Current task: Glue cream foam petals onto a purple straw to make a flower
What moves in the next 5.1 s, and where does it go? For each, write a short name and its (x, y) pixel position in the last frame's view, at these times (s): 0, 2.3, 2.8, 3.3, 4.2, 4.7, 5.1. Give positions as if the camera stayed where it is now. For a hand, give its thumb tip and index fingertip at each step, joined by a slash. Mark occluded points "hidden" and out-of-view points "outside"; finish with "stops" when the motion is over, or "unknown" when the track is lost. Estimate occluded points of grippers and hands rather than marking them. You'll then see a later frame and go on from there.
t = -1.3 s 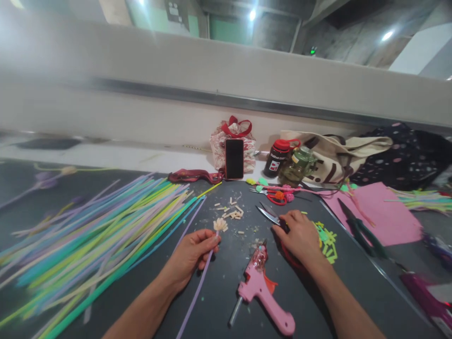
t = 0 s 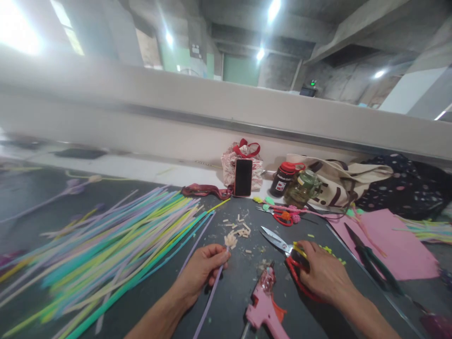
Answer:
purple straw with cream flower: (218, 278) (236, 270) (246, 248) (224, 291) (223, 296) stops
yellow-handled scissors: (290, 250) (279, 223) stops
left hand: (230, 252)/(225, 261) (248, 250)/(246, 250) (244, 262)/(243, 260) (242, 255)/(237, 255) (252, 266)/(247, 264) stops

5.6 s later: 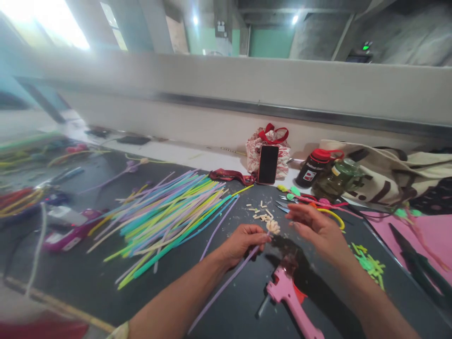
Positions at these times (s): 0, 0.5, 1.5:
purple straw with cream flower: (244, 262) (248, 259) (239, 252)
left hand: (270, 238)/(266, 244) (270, 238)/(264, 243) (252, 216)/(249, 219)
right hand: (292, 227)/(286, 211) (285, 234)/(273, 225) (291, 225)/(285, 223)

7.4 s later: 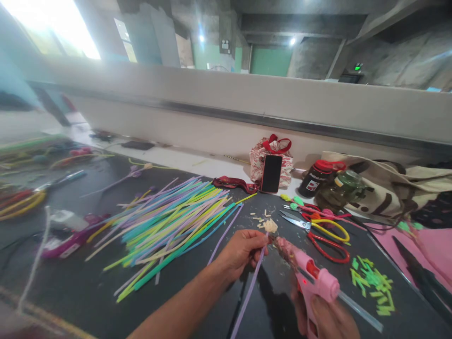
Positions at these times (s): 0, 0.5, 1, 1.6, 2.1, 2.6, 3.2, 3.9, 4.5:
purple straw with cream flower: (256, 273) (255, 273) (247, 262) (247, 259) (243, 251) (244, 253) (256, 261) stops
small cream foam petal: hidden hidden hidden hidden (267, 213) (269, 210) (265, 227) (263, 228) (263, 232)
left hand: (269, 238)/(266, 250) (270, 240)/(268, 250) (261, 229)/(261, 230) (258, 226)/(259, 228) (251, 220)/(254, 224) (252, 222)/(254, 225) (261, 226)/(262, 232) (260, 228)/(258, 229) (261, 229)/(258, 231)

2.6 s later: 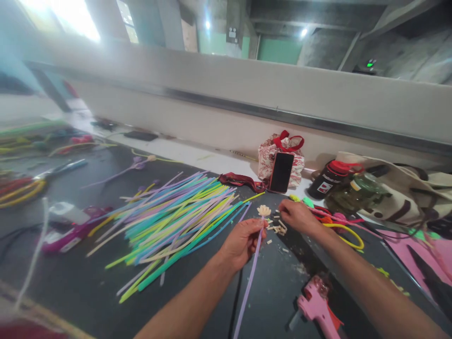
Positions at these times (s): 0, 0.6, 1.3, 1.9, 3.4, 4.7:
purple straw with cream flower: (256, 258) (269, 267) (269, 268) (273, 270) (259, 273) (258, 281)
small cream foam petal: (278, 211) (277, 231) (276, 232) (277, 236) (291, 240) (287, 241)
left hand: (265, 225)/(267, 228) (275, 230)/(275, 236) (275, 233)/(270, 233) (277, 234)/(271, 235) (281, 247)/(282, 252) (287, 253)/(285, 256)
right hand: (277, 213)/(278, 212) (284, 240)/(284, 245) (281, 238)/(280, 245) (279, 240)/(279, 243) (300, 240)/(302, 248) (292, 239)/(294, 247)

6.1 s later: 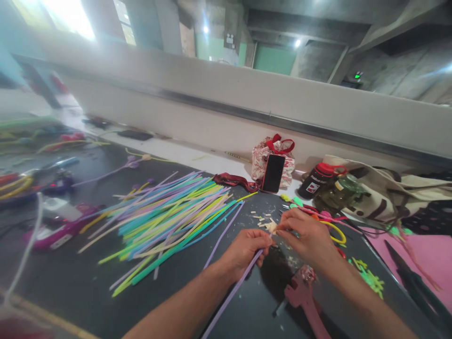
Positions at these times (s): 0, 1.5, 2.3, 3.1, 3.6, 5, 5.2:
purple straw with cream flower: (248, 269) (246, 269) (243, 275) (244, 277) (245, 278) (240, 278) (238, 282)
left hand: (273, 241)/(272, 246) (275, 241)/(273, 245) (275, 245)/(275, 250) (280, 247)/(275, 256) (280, 249)/(277, 257) (279, 252)/(279, 258) (278, 255)/(281, 263)
right hand: (280, 230)/(279, 234) (283, 235)/(281, 240) (283, 236)/(280, 241) (287, 251)/(283, 219) (285, 249)/(282, 224) (294, 271)/(279, 233) (294, 271)/(280, 242)

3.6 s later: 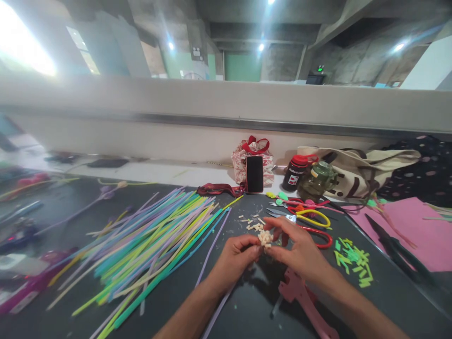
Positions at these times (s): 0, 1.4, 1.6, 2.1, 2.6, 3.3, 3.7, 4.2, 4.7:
purple straw with cream flower: (232, 288) (228, 290) (226, 294) (224, 297) (243, 264) (254, 271) (248, 264) (263, 242) (271, 251)
left hand: (263, 249)/(263, 257) (263, 252)/(265, 258) (264, 256)/(268, 263) (265, 258)/(269, 264) (259, 239)/(251, 242) (266, 245)/(268, 249) (266, 232)/(257, 235) (269, 243)/(264, 246) (269, 248)/(271, 251)
right hand: (269, 247)/(263, 223) (280, 267)/(260, 233) (280, 267)/(262, 242) (275, 262)/(263, 251) (293, 255)/(285, 231) (286, 255)/(278, 230) (282, 270)/(274, 262) (288, 247)/(281, 244) (283, 262)/(278, 228)

